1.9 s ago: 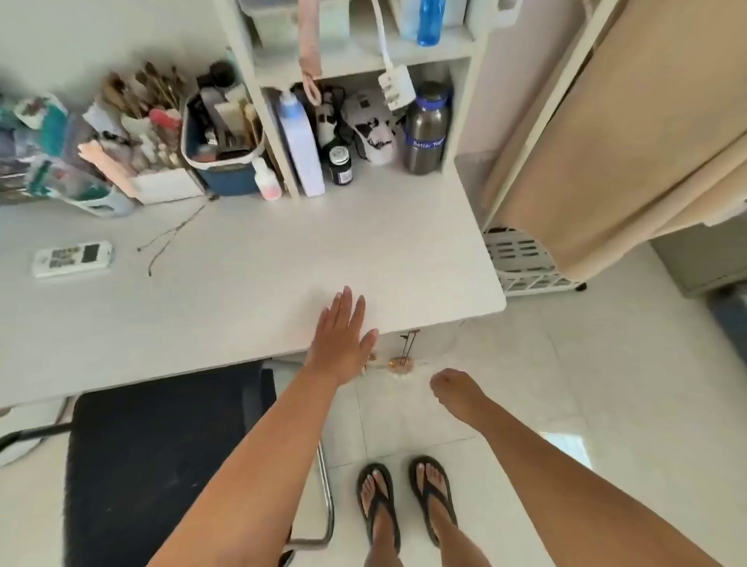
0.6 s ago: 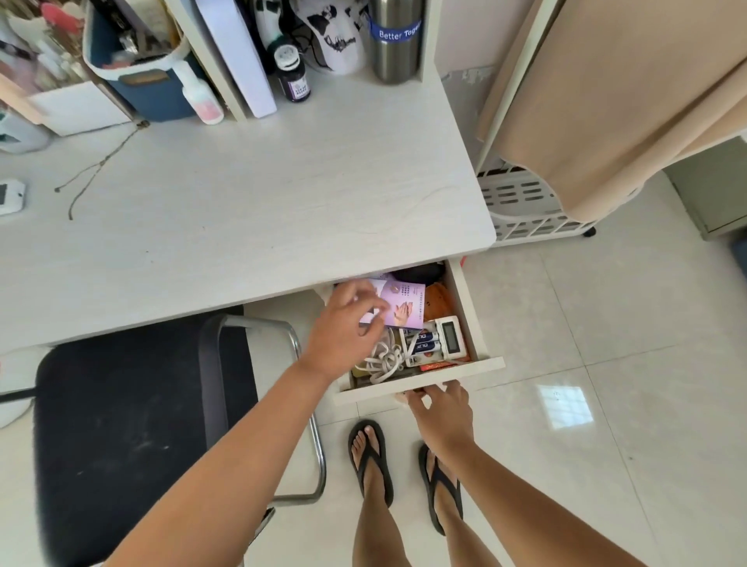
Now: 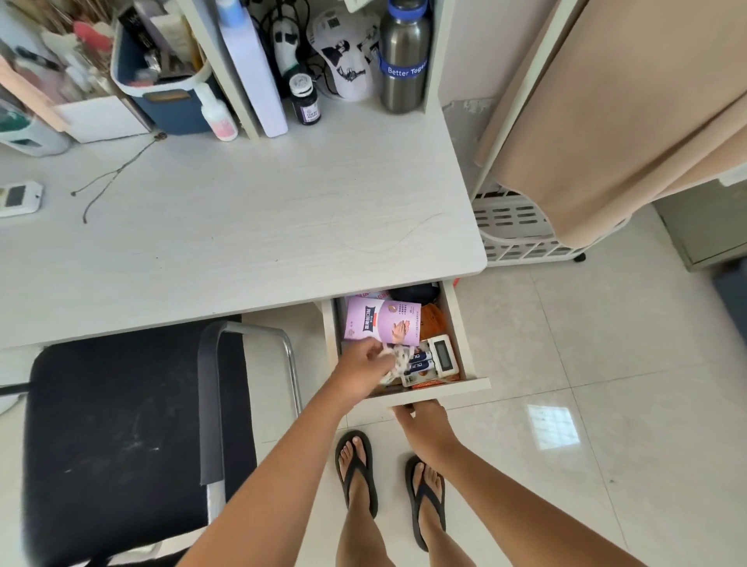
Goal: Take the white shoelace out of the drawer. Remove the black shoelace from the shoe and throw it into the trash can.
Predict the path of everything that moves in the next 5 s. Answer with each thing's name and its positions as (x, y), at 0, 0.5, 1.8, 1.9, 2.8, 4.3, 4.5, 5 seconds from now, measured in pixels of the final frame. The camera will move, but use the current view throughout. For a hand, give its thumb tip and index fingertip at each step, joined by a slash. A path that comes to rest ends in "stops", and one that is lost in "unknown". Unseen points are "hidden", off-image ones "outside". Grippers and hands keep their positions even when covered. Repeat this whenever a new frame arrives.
white desk drawer: (400, 346) (388, 311) (383, 370) (383, 370) hidden hidden hidden hidden
bundled white shoelace: (393, 361) (317, 337) outside outside outside hidden hidden outside
left hand: (387, 355)/(384, 358) (319, 314)/(330, 318) outside outside unknown
right hand: (394, 404)/(395, 402) (391, 350)/(381, 345) outside outside outside outside outside outside

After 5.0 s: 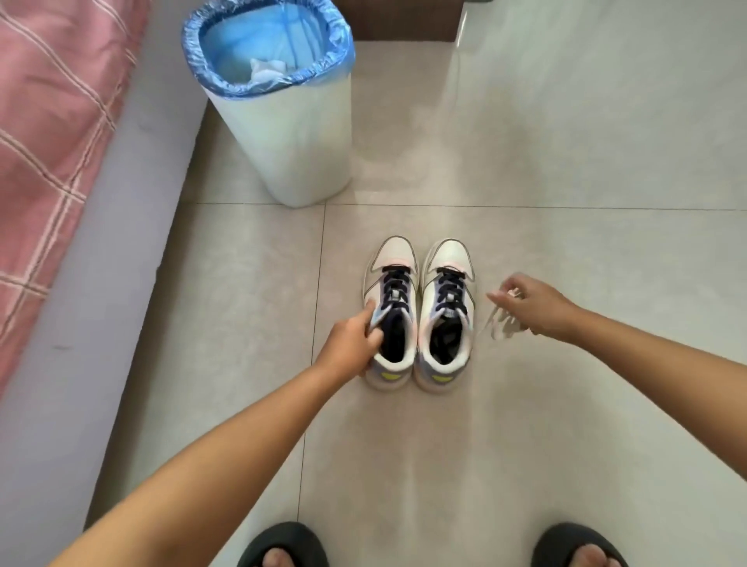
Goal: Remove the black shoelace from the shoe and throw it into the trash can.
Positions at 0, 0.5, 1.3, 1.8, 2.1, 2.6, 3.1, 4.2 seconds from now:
bundled white shoelace: (505, 318) (536, 268) stops
black shoelace: (396, 290) (396, 292) (386, 294) (385, 291) (361, 283) (390, 294) (391, 291) (380, 294)
left hand: (374, 329)/(374, 296) (394, 330)/(396, 315) (349, 283)/(350, 276) (347, 246)/(352, 251) (160, 178)/(164, 178) (378, 308)/(378, 288) (372, 268)/(369, 256) (314, 245)/(326, 248)
right hand: (493, 286)/(502, 287) (414, 340)/(413, 310) (430, 268)/(421, 272) (392, 328)/(395, 296) (392, 322)/(393, 298) (388, 305)/(397, 294) (388, 290)/(392, 293) (413, 282)/(407, 278)

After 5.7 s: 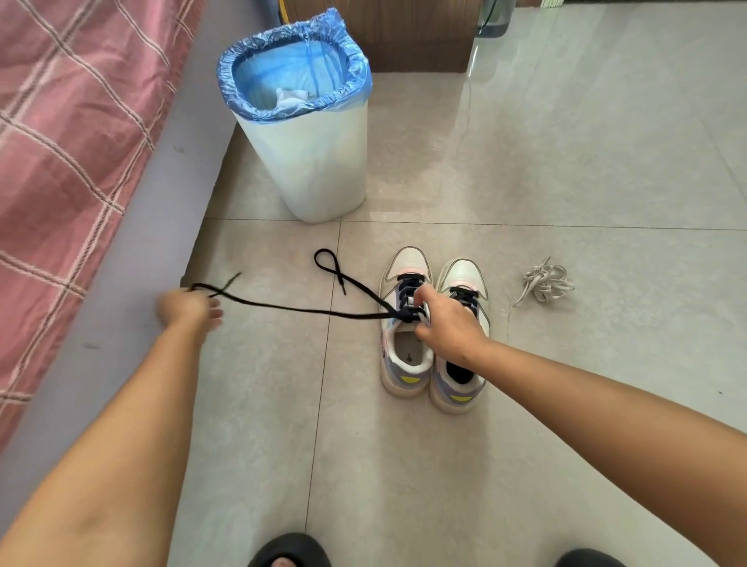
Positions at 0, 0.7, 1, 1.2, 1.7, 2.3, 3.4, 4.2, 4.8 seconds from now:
white sneaker: (406, 323) (402, 325) (395, 331) (395, 334) (394, 343) (388, 328) (391, 321) (390, 371) (396, 353)
black shoelace: (379, 309) (393, 306) (393, 306) (394, 315) (387, 315) (391, 305) (391, 298) (391, 348) (393, 332)
left hand: (201, 299)/(206, 296) (385, 328)/(377, 308) (373, 333)/(383, 316) (372, 343)/(380, 324) (377, 331)/(367, 320) (242, 252)/(262, 245) (356, 331)/(316, 293) (387, 358)/(369, 370) (374, 342)/(364, 346)
right hand: (421, 320)/(417, 302) (407, 323)/(406, 313) (399, 333)/(400, 326) (397, 341)/(395, 334) (392, 318)/(408, 336) (555, 230)/(555, 258) (427, 324)/(452, 303) (406, 361)/(415, 353) (418, 342)/(424, 329)

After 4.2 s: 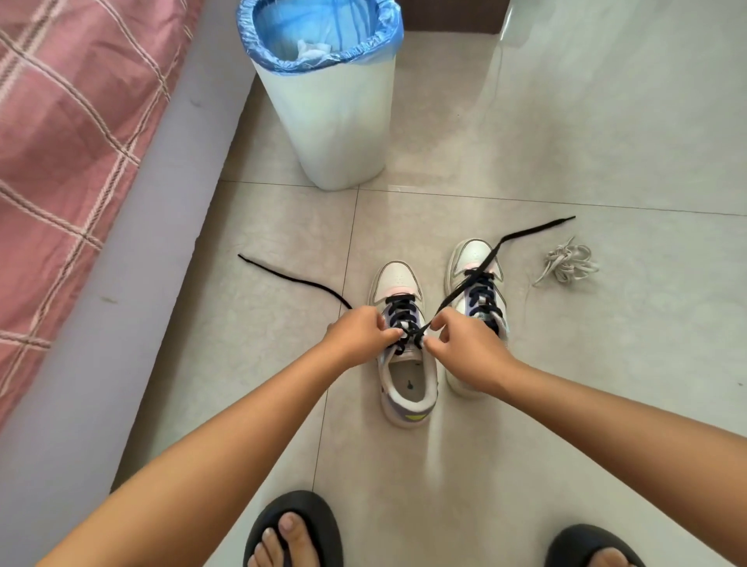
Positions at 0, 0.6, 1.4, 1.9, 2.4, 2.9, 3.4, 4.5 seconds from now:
white sneaker: (403, 343) (411, 325) (427, 330) (440, 340) (436, 334) (438, 331) (437, 327) (441, 319)
black shoelace: (405, 319) (408, 304) (431, 321) (463, 308) (485, 286) (469, 305) (471, 300) (433, 308)
left hand: (400, 330)/(383, 340) (388, 312)/(378, 316) (452, 364)/(440, 364) (412, 299)/(423, 295) (422, 336)/(422, 335) (424, 327)/(413, 329) (427, 337)/(428, 335) (360, 349)/(368, 342)
right hand: (420, 333)/(429, 326) (433, 315)/(440, 302) (451, 369)/(443, 341) (569, 240)/(552, 243) (599, 185)/(595, 182) (479, 377)/(493, 365) (465, 344)/(482, 344) (476, 343)/(489, 335)

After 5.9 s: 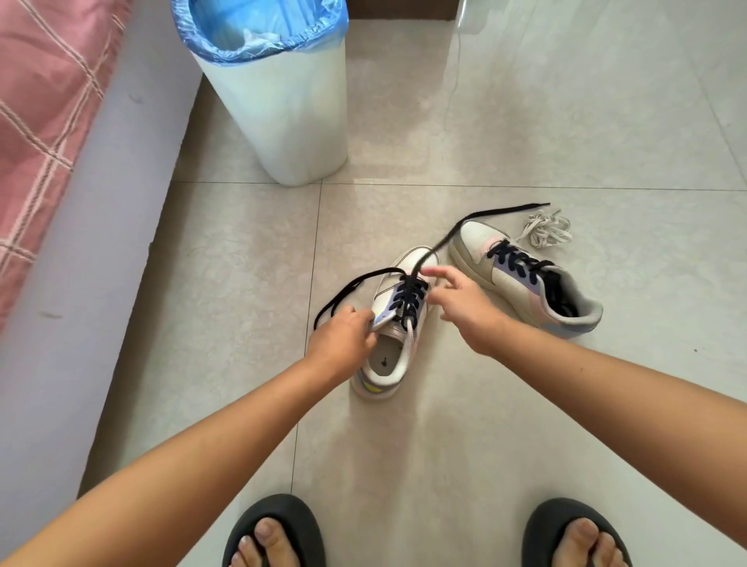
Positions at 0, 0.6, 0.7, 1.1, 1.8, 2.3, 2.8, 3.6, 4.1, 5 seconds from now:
white sneaker: (397, 321) (394, 323) (395, 321) (392, 319) (399, 317) (397, 315) (395, 311) (403, 319) (409, 323) (418, 325)
left hand: (375, 323)/(371, 315) (418, 277)/(409, 289) (399, 258)/(397, 264) (368, 336)/(361, 324) (356, 312)/(355, 306) (353, 309)/(350, 305) (349, 309)/(347, 301) (390, 319)/(379, 300) (402, 325)/(384, 322) (395, 320)/(382, 309)
right hand: (424, 294)/(409, 269) (403, 319)/(418, 323) (404, 316)/(417, 319) (408, 314)/(414, 324) (444, 348)/(441, 356) (408, 335)/(413, 332) (399, 332)/(408, 331) (401, 323)/(424, 314) (433, 321)/(446, 314) (439, 319)/(444, 306)

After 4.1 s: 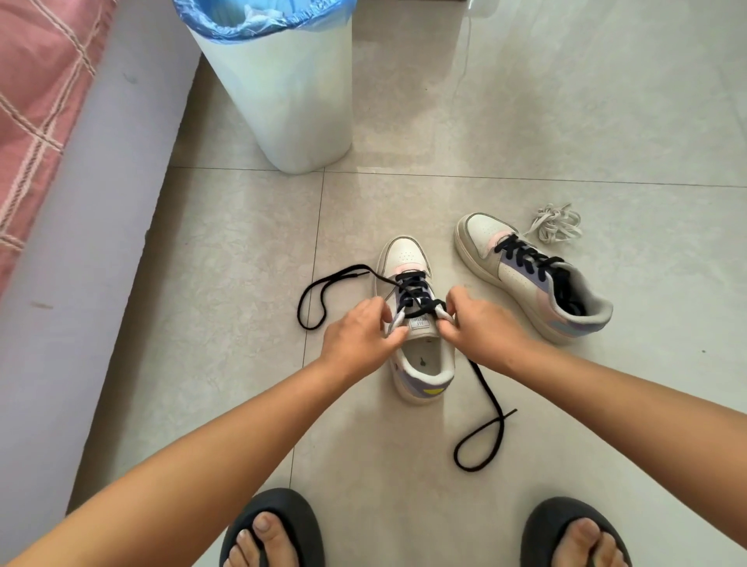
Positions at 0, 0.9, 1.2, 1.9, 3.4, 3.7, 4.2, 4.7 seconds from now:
white sneaker: (413, 319) (422, 320) (422, 320) (426, 316) (432, 315) (433, 315) (433, 313) (417, 318)
black shoelace: (413, 293) (419, 293) (411, 292) (395, 294) (369, 302) (406, 290) (377, 297) (387, 289)
left hand: (406, 320)/(387, 318) (398, 315)/(386, 304) (395, 307)/(386, 312) (372, 304)/(365, 313) (258, 330)/(269, 327) (399, 314)/(391, 308) (327, 324)/(324, 317) (403, 321)/(391, 311)
right hand: (438, 317)/(451, 310) (444, 315)/(449, 302) (445, 315)/(450, 302) (450, 309)/(457, 298) (456, 308)/(466, 295) (456, 308)/(464, 295) (452, 310)/(466, 299) (434, 300)/(441, 310)

